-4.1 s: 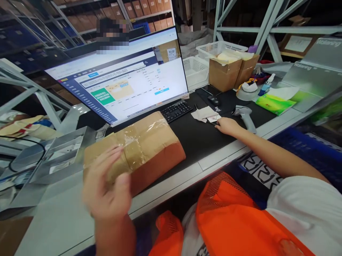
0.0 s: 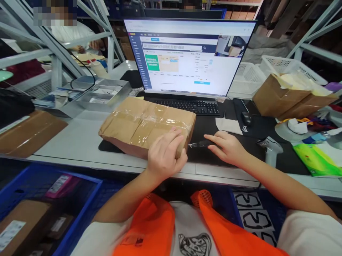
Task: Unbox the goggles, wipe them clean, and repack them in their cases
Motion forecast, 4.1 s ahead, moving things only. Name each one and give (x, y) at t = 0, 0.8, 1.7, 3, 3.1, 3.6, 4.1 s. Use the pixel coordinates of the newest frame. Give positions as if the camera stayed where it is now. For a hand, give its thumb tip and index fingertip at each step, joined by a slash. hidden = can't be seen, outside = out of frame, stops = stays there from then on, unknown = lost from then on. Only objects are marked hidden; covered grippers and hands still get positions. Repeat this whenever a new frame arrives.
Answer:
brown cardboard shipping box: (147, 128) (142, 132) (136, 137) (160, 135) (160, 137) (170, 137) (182, 136)
thin black knife: (200, 144) (219, 113) hidden (193, 172) (196, 170) (205, 161) (227, 97)
left hand: (181, 150)/(185, 136) (169, 167)/(171, 157) (163, 187)/(129, 172) (165, 162)/(163, 154) (165, 165)/(162, 155) (138, 103)/(148, 101) (147, 143)/(140, 125)
right hand: (209, 145)/(202, 136) (222, 118)/(221, 121) unknown

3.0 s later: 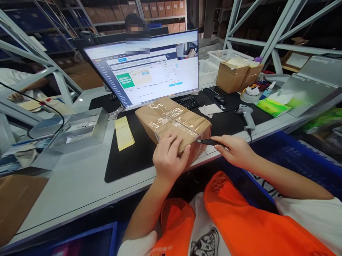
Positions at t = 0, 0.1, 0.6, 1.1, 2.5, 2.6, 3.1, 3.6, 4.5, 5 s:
brown cardboard shipping box: (174, 127) (174, 128) (176, 132) (185, 126) (167, 125) (168, 126) (172, 127) (179, 128) (181, 126) (182, 125)
thin black knife: (209, 142) (210, 140) (212, 133) (202, 86) (165, 122) (168, 122) (186, 117) (205, 108) (225, 102) (214, 105)
left hand: (187, 146)/(183, 139) (188, 147)/(183, 140) (135, 116)/(140, 113) (161, 144)/(149, 130) (164, 143)/(156, 135) stops
right hand: (216, 145)/(210, 138) (225, 133)/(222, 129) (218, 130)/(207, 128) (205, 85)/(204, 93) (176, 125)/(173, 123) (181, 126)/(177, 124) (201, 120)/(198, 122) (214, 110)/(217, 112) (231, 103)/(231, 103) (220, 106)/(219, 106)

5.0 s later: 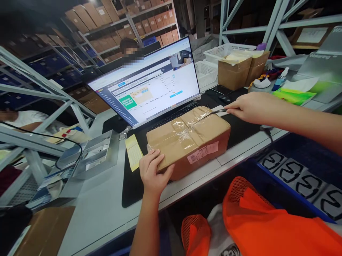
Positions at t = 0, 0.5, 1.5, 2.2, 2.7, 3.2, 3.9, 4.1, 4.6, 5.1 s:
silver goggles box: hidden hidden (185, 137) (185, 137) (185, 137) (185, 137) (177, 139) (175, 120) (80, 181) (132, 187)
silver goggles box: hidden hidden hidden hidden hidden hidden hidden (173, 148) (173, 148) (180, 144)
left hand: (172, 162)/(165, 156) (190, 127)/(186, 118) (184, 96)/(178, 104) (180, 113)/(180, 112) (134, 158)/(130, 164) (143, 166)/(142, 161) (178, 173)/(146, 141) (158, 162)/(133, 136) (102, 207)/outside (148, 190)/(125, 202)
right hand: (228, 111)/(226, 110) (223, 115)/(219, 116) (221, 125)/(222, 106) (248, 126)/(236, 131) (209, 110)/(218, 114) (230, 118)/(227, 115) (196, 143)/(174, 128) (194, 133)/(170, 111) (165, 126)/(147, 103) (202, 145)/(187, 130)

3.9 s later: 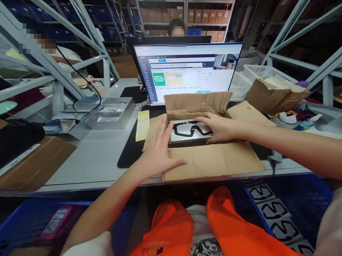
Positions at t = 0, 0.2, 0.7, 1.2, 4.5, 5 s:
brown cardboard shipping box: (202, 142) (204, 138) (204, 137) (204, 137) hidden (4, 168)
silver goggles box: (191, 131) (200, 113) (123, 123) (135, 153) (152, 161) (152, 161)
silver goggles box: hidden (191, 136) (191, 136) (190, 137) (145, 141) (145, 141)
left hand: (185, 159)/(172, 119) (173, 141)/(162, 109) (130, 152)/(55, 120) (147, 162)/(125, 162) unknown
right hand: (208, 142)/(194, 120) (212, 132)/(201, 103) (198, 113)/(189, 87) (209, 147)/(201, 128) (264, 110)/(263, 94) (254, 134)/(257, 122)

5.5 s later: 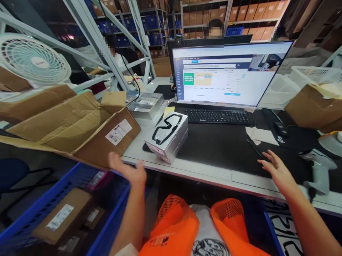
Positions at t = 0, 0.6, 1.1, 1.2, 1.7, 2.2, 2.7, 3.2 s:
silver goggles box: (170, 148) (170, 148) (170, 148) (170, 148) (166, 142) (224, 123) (227, 121) (228, 122)
silver goggles box: (167, 131) (156, 129) (147, 130) (146, 133) stops
left hand: (144, 158)/(113, 152) (159, 145)/(129, 141) (152, 145)/(131, 142) (151, 149)/(132, 146) (173, 157)/(159, 146) (205, 139)/(198, 122) (208, 144)/(201, 129) (206, 142)/(202, 127)
right hand: (261, 159)/(266, 149) (252, 167)/(265, 156) (253, 167)/(267, 155) (253, 167)/(267, 155) (250, 168)/(262, 155) (244, 121)/(238, 121) (241, 124)/(238, 129) (240, 125)/(236, 130)

